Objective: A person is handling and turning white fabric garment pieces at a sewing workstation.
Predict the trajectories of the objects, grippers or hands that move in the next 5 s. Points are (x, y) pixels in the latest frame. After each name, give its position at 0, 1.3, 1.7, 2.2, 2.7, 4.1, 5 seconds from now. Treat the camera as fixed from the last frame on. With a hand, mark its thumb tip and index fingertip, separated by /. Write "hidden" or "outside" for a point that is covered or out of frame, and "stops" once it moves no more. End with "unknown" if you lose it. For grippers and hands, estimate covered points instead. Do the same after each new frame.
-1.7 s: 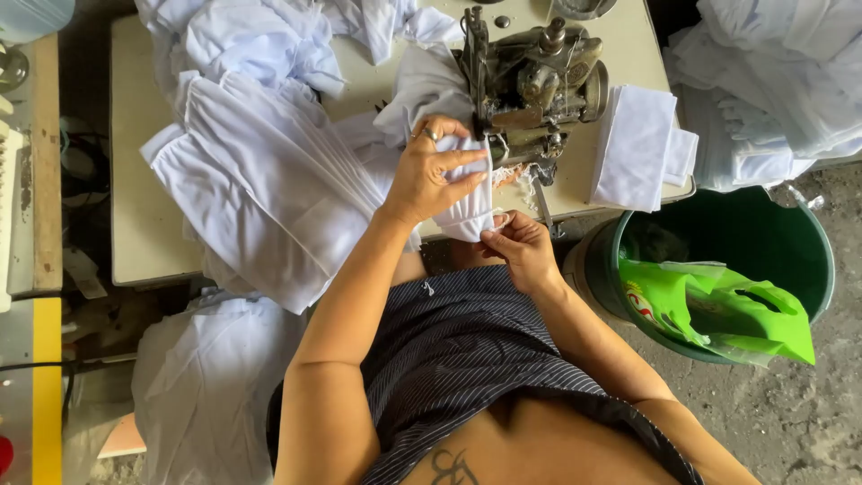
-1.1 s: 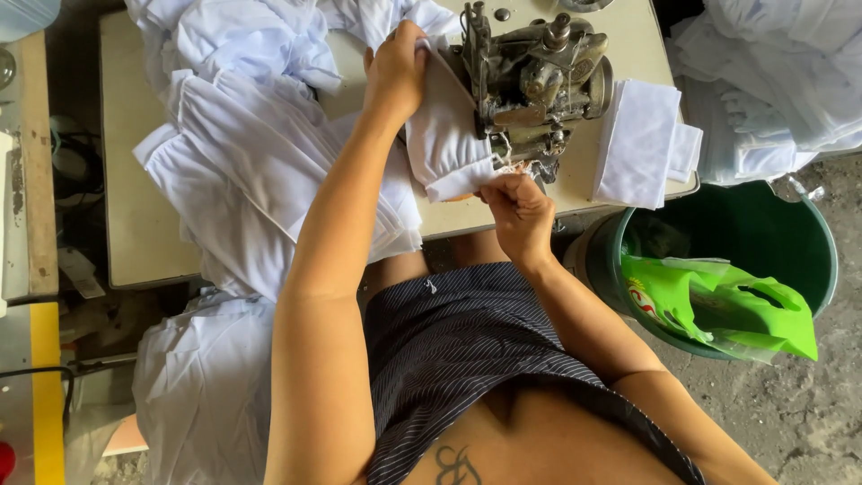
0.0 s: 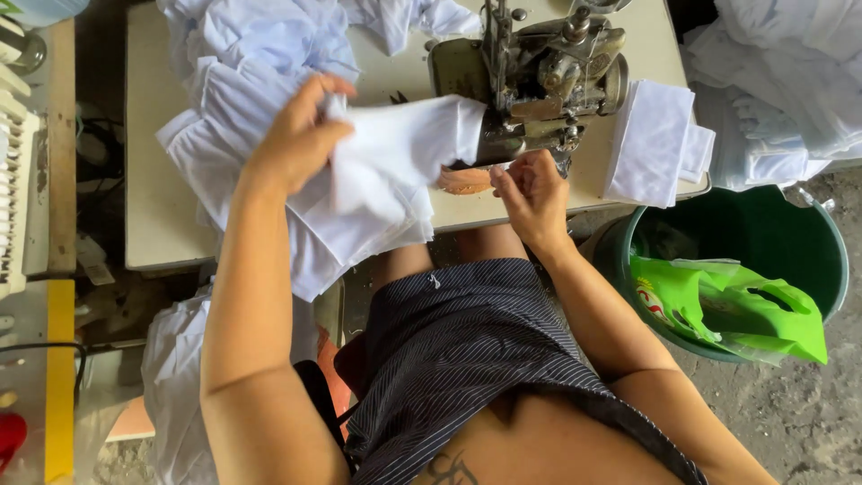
white fabric shorts: (397, 148) (449, 290) (427, 313) (222, 143) (284, 172) (268, 196) (268, 196)
left hand: (344, 125)/(346, 88) (320, 293)/(317, 279) (320, 313)/(316, 301) (87, 195)/(75, 182) (254, 264)/(251, 272) unknown
right hand: (494, 170)/(508, 163) (555, 202)/(494, 231) (483, 307)/(477, 319) (258, 100)/(289, 115) (353, 189)/(353, 175) (430, 193)/(487, 58) (549, 220)/(559, 203)

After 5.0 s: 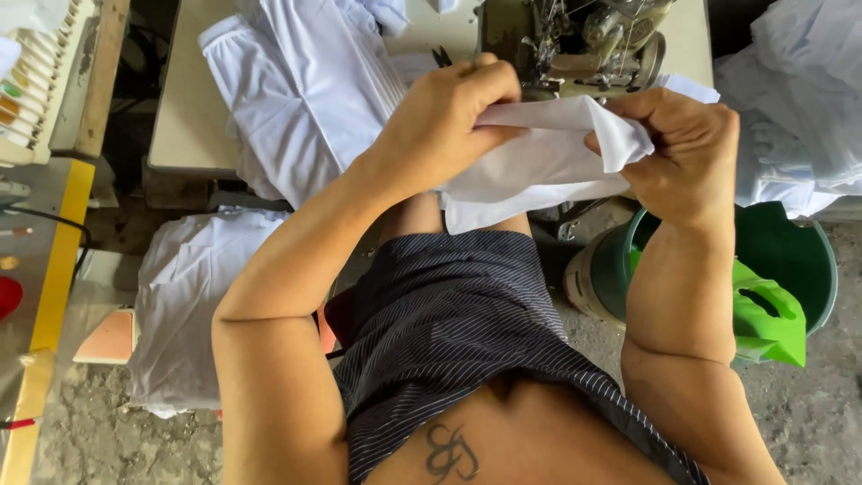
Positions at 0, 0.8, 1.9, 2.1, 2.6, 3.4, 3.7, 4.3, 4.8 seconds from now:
white fabric shorts: (539, 155) (571, 148) (496, 131) (494, 134) (500, 166) (511, 171) (508, 166) (504, 136) (513, 102)
left hand: (526, 128)/(503, 113) (589, 240)/(589, 214) (518, 35)/(515, 22) (530, 33)/(526, 24) (533, 76)/(530, 74) (537, 98)/(545, 76) (540, 101)/(540, 85) (535, 108)/(536, 97) (535, 102)/(528, 34)
right hand: (587, 132)/(600, 114) (600, 94)/(610, 93) (537, 168)/(545, 166) (535, 183)/(543, 181) (510, 220)/(508, 217) (521, 210)/(523, 212) (517, 198)/(518, 201) (519, 162)/(522, 166) (526, 129)/(528, 132)

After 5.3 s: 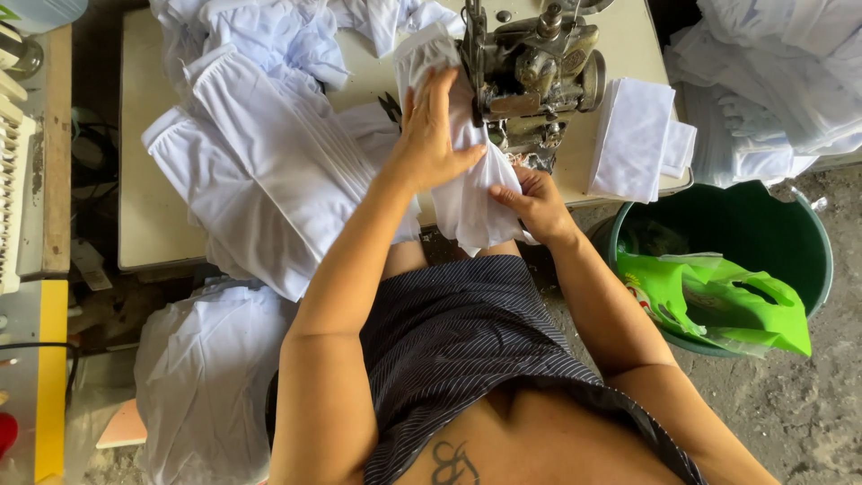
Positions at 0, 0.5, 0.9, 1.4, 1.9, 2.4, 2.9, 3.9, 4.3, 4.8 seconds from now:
white fabric shorts: (465, 148) (455, 146) (456, 152) (456, 152) (468, 172) (471, 180) (469, 174) (459, 149) (460, 151) (448, 132)
left hand: (483, 148)/(458, 75) (474, 243)/(474, 242) (485, 255)/(481, 241) (469, 255)/(458, 238) (475, 253)/(462, 272) (539, 278)/(533, 278) (532, 284)/(540, 281) (487, 162)/(488, 147) (493, 156)/(492, 137) (490, 162)/(485, 146)
right hand: (492, 190)/(486, 188) (506, 205)/(516, 227) (520, 212)/(524, 192) (483, 225)/(486, 219) (515, 259)/(519, 257) (540, 271)/(545, 273) (543, 280)/(545, 278) (510, 267)/(514, 260) (512, 265)/(516, 261) (482, 236)/(486, 238)

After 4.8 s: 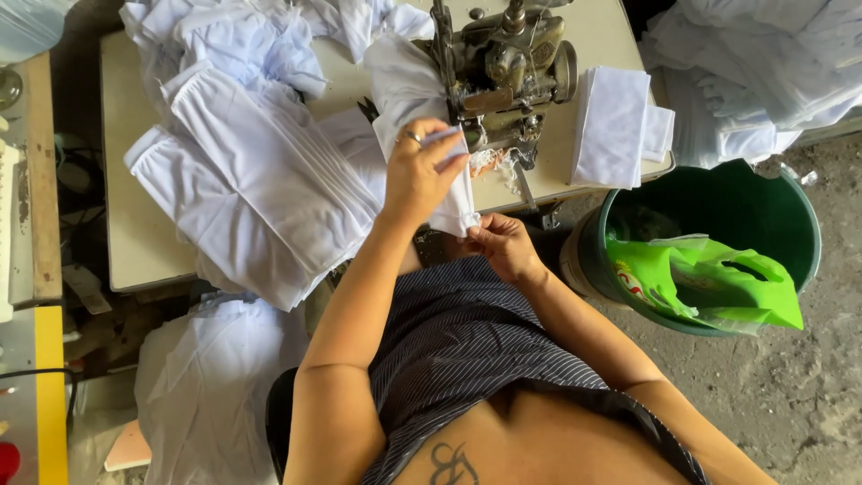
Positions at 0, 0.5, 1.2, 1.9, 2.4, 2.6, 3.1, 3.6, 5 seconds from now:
white fabric shorts: (424, 128) (430, 139) (418, 98) (363, 112) (468, 231) (491, 217) (485, 230) (461, 239) (486, 298)
left hand: (469, 155)/(462, 139) (420, 72)/(418, 43) (389, 24)/(381, 5) (301, 67)/(295, 51) (444, 282)/(444, 249) (477, 262)/(458, 275) (421, 314)/(403, 307) (447, 250)/(432, 215) (501, 254)/(496, 280)
right hand: (467, 230)/(472, 232) (474, 194)/(487, 195) (466, 149)/(459, 137) (471, 167)/(465, 138) (498, 146)/(500, 159) (525, 119)/(530, 134) (548, 162)/(549, 167) (524, 189)/(525, 190) (541, 213)/(538, 235)

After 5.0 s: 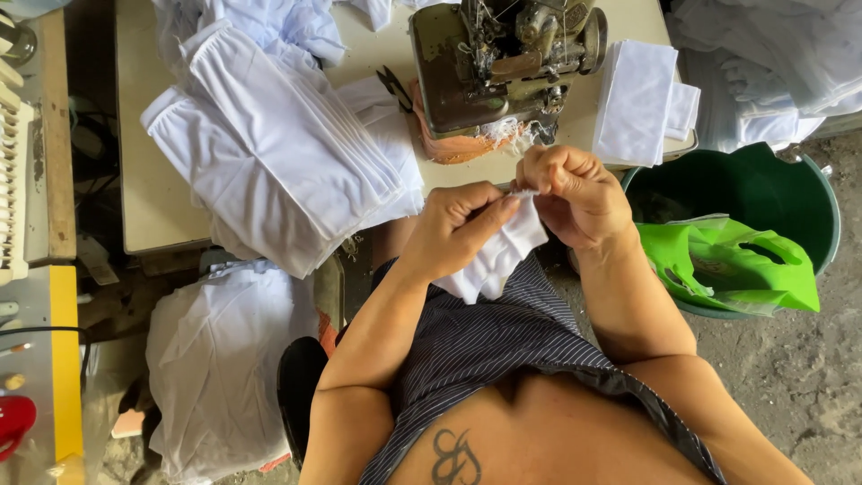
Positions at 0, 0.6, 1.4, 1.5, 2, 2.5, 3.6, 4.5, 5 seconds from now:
white fabric shorts: (496, 249) (419, 254) (486, 221) (487, 217) (475, 219) (412, 139) (422, 72) (480, 189) (474, 179)
left hand: (513, 202)/(507, 229) (433, 224)/(422, 241) (489, 179)/(507, 169) (490, 177)/(504, 160) (475, 201)/(469, 192) (436, 86)/(428, 92) (448, 16)/(440, 20) (472, 176)/(469, 182) (389, 256)/(374, 225)
right hand: (555, 165)/(550, 189) (788, 164)/(788, 197) (543, 163)/(524, 134) (507, 193)/(494, 142) (508, 151)/(513, 157) (488, 141)/(500, 138) (479, 106)/(469, 86) (498, 114)/(499, 120) (545, 106)/(557, 117)

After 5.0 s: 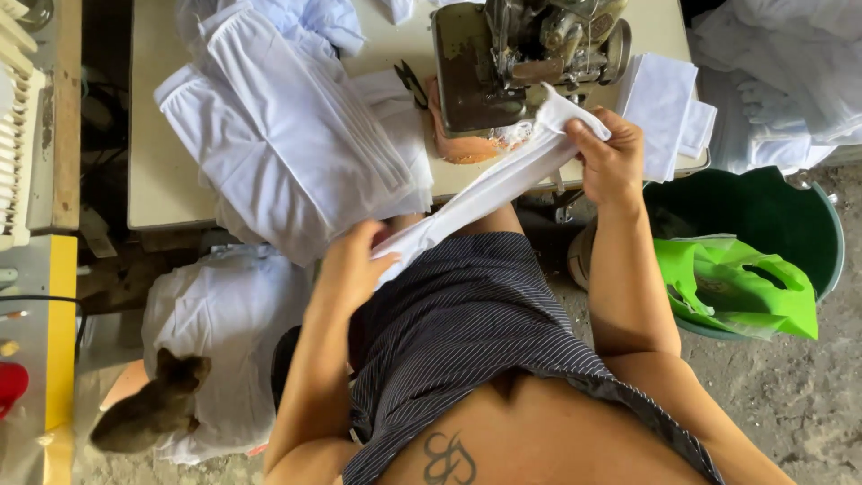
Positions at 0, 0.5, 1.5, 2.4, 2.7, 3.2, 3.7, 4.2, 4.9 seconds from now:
white fabric shorts: (488, 189) (483, 354) (381, 249) (156, 88) (266, 154) (278, 168) stops
left hand: (396, 259)/(383, 226) (325, 385)/(332, 375) (326, 265)/(370, 270) outside (234, 233)/(233, 222) (327, 235)/(301, 216) (358, 191)/(357, 191) (380, 192)/(372, 189) (372, 193)/(370, 190)
right hand: (565, 121)/(576, 133) (629, 270)/(616, 283) (378, 266)/(364, 244) (270, 52)/(266, 32) (340, 146)/(336, 134) (369, 178)/(375, 159) (412, 179)/(398, 181) (395, 189)/(396, 186) (391, 175)/(390, 178)

